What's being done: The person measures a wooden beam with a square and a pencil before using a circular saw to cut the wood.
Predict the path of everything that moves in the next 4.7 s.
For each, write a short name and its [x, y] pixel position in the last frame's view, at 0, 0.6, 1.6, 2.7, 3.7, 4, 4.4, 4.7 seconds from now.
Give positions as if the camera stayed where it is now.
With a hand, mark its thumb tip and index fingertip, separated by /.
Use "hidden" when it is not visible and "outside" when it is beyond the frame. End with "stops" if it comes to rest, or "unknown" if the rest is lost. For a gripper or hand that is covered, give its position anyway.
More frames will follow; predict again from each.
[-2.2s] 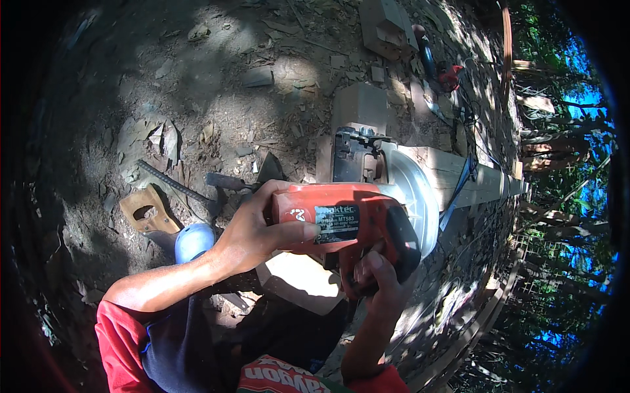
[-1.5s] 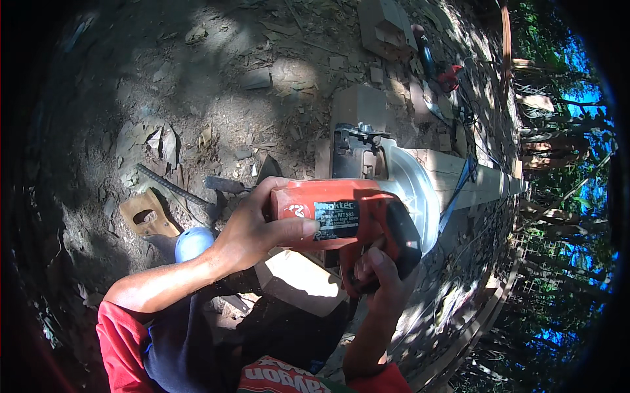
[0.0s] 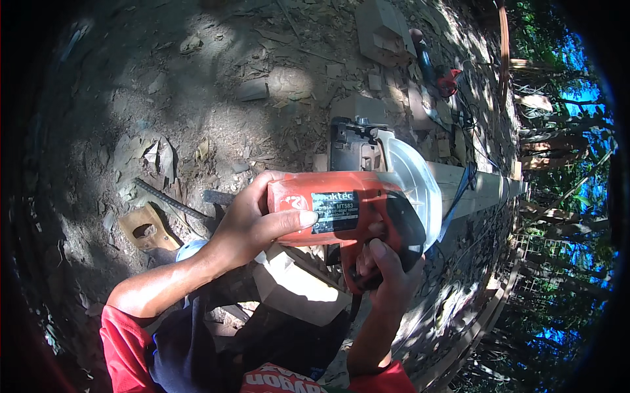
orange circular saw: [361, 200] [364, 194] [361, 249] [357, 248] [357, 236] [357, 232] [357, 225] [358, 221]
left hand: [305, 217]/[295, 183] [314, 207]/[302, 175] [310, 280]/[296, 239] [310, 282]/[295, 241] [309, 265]/[297, 226] [310, 261]/[296, 222] [310, 252]/[294, 215] [308, 246]/[292, 209]
right hand: [374, 243]/[377, 227] [379, 230]/[383, 215] [366, 294]/[372, 274] [364, 301]/[374, 267] [366, 286]/[375, 260] [369, 282]/[370, 272] [369, 275]/[373, 258] [371, 271]/[373, 259]

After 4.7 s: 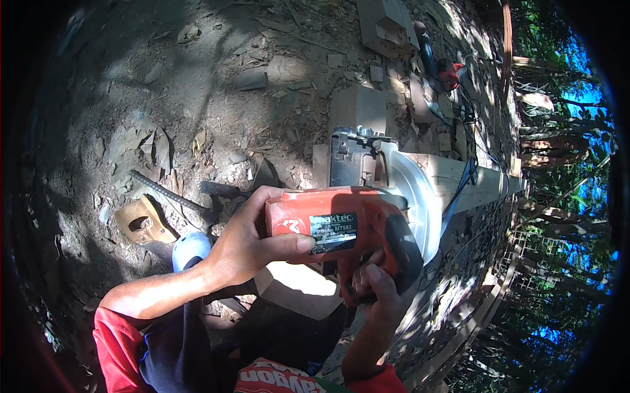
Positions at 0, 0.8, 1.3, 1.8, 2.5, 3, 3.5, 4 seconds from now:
orange circular saw: [360, 214] [361, 202] [362, 196] [362, 187] [363, 170] [369, 147] [338, 136] [340, 157]
left hand: [308, 240]/[292, 201] [311, 226]/[295, 190] [307, 220]/[295, 182] [305, 209]/[294, 173] [307, 183]/[297, 151] [298, 143]/[293, 124] [211, 142]/[202, 128] [75, 338]/[73, 335]
right hand: [373, 267]/[375, 254] [374, 252]/[378, 245] [373, 247]/[380, 243] [378, 235]/[378, 237] [378, 219]/[383, 194] [370, 173]/[370, 179] [309, 180]/[322, 159] [319, 202]/[332, 181]

